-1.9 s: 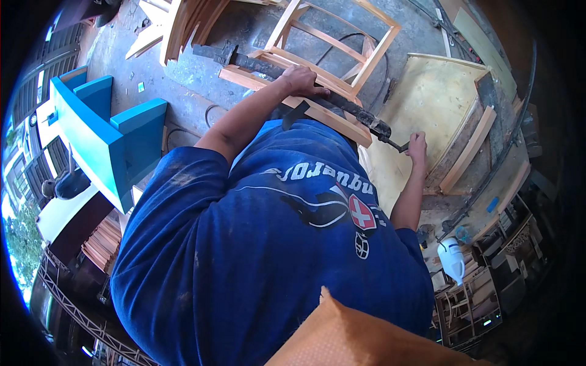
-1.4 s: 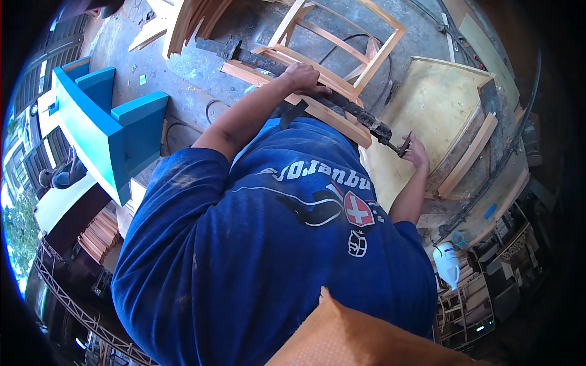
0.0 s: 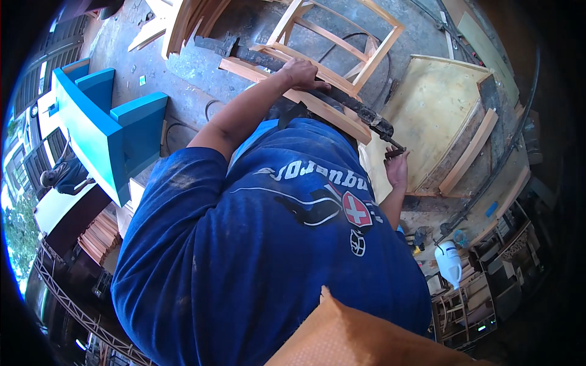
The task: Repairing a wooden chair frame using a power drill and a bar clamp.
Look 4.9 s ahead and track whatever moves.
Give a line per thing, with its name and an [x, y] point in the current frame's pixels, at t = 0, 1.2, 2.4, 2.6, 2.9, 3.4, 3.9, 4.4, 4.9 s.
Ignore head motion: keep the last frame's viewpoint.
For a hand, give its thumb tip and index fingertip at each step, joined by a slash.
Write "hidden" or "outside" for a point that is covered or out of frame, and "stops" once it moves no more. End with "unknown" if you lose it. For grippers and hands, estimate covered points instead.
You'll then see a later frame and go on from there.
long dark metal bar clamp: [311, 82] [321, 81] [313, 71] [313, 71] [309, 69] [309, 69] stops
left hand: [330, 88]/[306, 78] [328, 82]/[311, 80] [251, 33]/[251, 34] [239, 35]/[239, 38] [221, 38]/[223, 28] [230, 67]/[232, 65] stops
right hand: [412, 151]/[391, 145] [339, 110]/[355, 91] [234, 70]/[240, 58] [235, 70]/[241, 60] [235, 73]/[240, 59] [238, 74]/[241, 61] [236, 75]/[238, 63] [234, 77]/[239, 52] [236, 80]/[239, 47]

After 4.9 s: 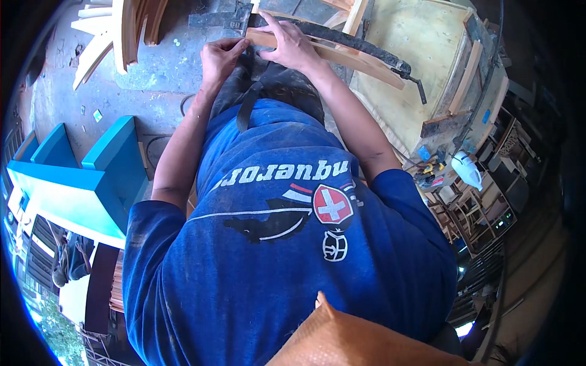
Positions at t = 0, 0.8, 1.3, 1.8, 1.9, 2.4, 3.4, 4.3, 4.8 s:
left hand: [247, 41]/[243, 40] [241, 37]/[237, 35] [222, 31]/[219, 31] [217, 36]/[214, 35] [222, 31]/[218, 31] [235, 32]/[232, 32] [251, 36]/[246, 34] stops
right hand: [261, 51]/[263, 12] [334, 74]/[355, 60] [387, 180]/[380, 169] [383, 173]/[382, 169] [388, 176]/[388, 171] [389, 145]/[391, 148] [263, 43]/[263, 26] stops

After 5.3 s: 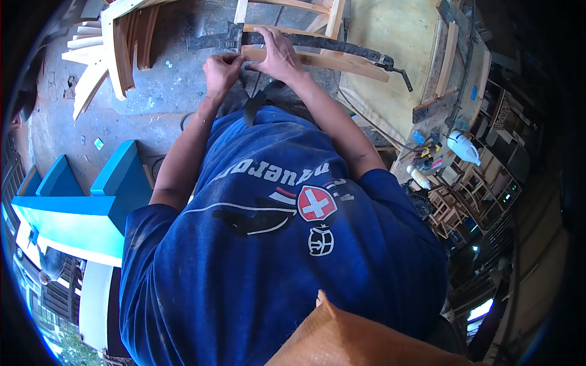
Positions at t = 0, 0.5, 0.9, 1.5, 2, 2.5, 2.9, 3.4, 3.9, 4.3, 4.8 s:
yellow pneumatic nail gun: [428, 150] [428, 150] [428, 150] [428, 150] [428, 150] [428, 150] [450, 161] [444, 32] [279, 40] stops
left hand: [243, 56]/[239, 55] [242, 57]/[237, 56] [241, 56]/[235, 55] [296, 33]/[297, 19] [287, 38]/[283, 30] [277, 43]/[268, 42] [280, 43]/[278, 42] [296, 41]/[293, 39] [305, 33]/[306, 28] stops
right hand: [250, 61]/[257, 30] [260, 61]/[262, 32] [279, 51]/[293, 35] [290, 47]/[312, 24] [391, 91]/[402, 97] [410, 147]/[416, 150] [445, 154]/[446, 155] [440, 55]/[436, 42] [299, 31]/[273, 32] stops

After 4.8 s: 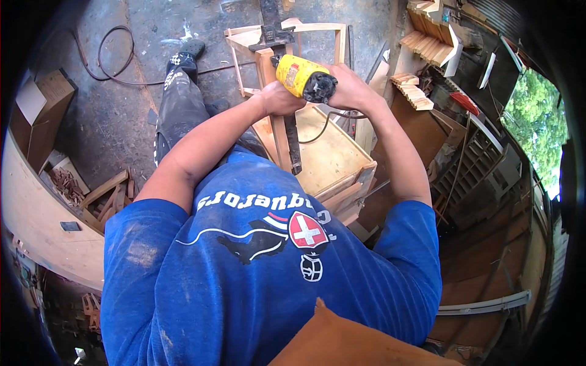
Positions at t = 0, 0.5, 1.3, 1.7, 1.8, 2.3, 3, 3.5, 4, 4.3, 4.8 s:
yellow pneumatic nail gun: [302, 77] [303, 81] [300, 79] [305, 88] [336, 103] [334, 278] [113, 297] outside [257, 6] stops
left hand: [301, 101]/[300, 99] [306, 100]/[311, 96] [304, 105]/[317, 96] [305, 103]/[316, 96] [297, 106]/[299, 102] [277, 118]/[270, 106] [304, 96]/[297, 90] [219, 17]/[223, 15] [249, 17]/[256, 20] stops
right hand: [321, 92]/[308, 72] [320, 93]/[305, 71] [320, 92]/[302, 68] [321, 106]/[316, 79] [337, 124]/[339, 100] [312, 266]/[321, 273] [111, 272]/[108, 259] outside/[217, 9] [251, 0]/[247, 24] [252, 3]/[247, 27] [255, 4]/[250, 26]

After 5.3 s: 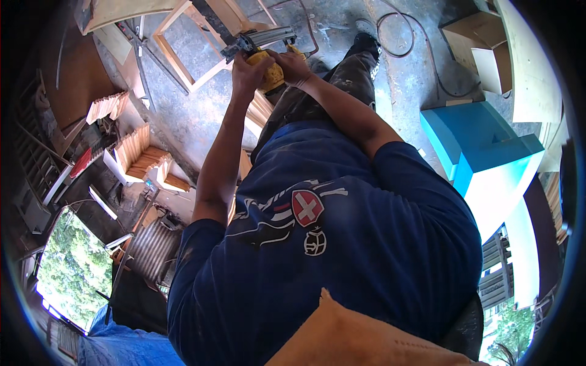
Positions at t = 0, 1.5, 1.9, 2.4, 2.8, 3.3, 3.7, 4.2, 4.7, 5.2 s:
yellow pneumatic nail gun: [266, 68] outside hidden hidden hidden hidden hidden hidden hidden hidden
small blue cloth: hidden hidden hidden hidden hidden hidden [251, 14] [253, 29] [221, 8] outside
left hand: [272, 58]/[258, 54] [247, 38]/[234, 30] [242, 29]/[232, 31] [223, 28]/[219, 34] [297, 9]/[295, 22] [300, 56]/[296, 68] [274, 90]/[267, 95] [309, 103]/[301, 107] [294, 86]/[286, 91] [198, 13]/[202, 18]
right hand: [270, 71]/[265, 51] outside unknown

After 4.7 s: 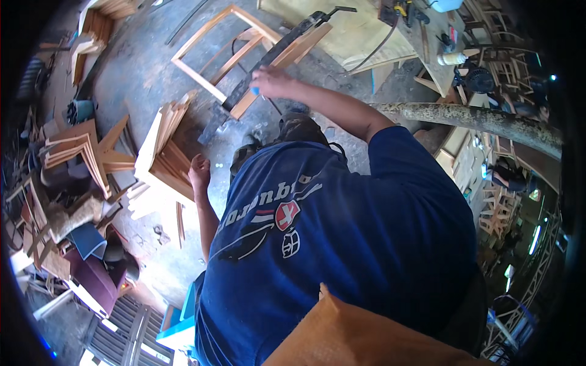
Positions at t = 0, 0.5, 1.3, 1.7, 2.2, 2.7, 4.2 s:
long dark metal bar clamp: [266, 60] [266, 60] [280, 60] [263, 42] outside outside hidden
wooden chair frame: [243, 57] [243, 57] [243, 57] [243, 57] [243, 57] [249, 65] [250, 69]
small blue cloth: [255, 90] [303, 39] [416, 23] stops
left hand: [208, 159]/[201, 153] [251, 62]/[245, 63] [274, 72]/[267, 75] [258, 43]/[254, 47] outside [235, 36]/[214, 28] [177, 148]/[172, 141]
right hand: [261, 88]/[256, 85] [314, 42]/[311, 40] [325, 15]/[329, 23] [308, 9]/[311, 8] outside outside [284, 66]/[297, 71]

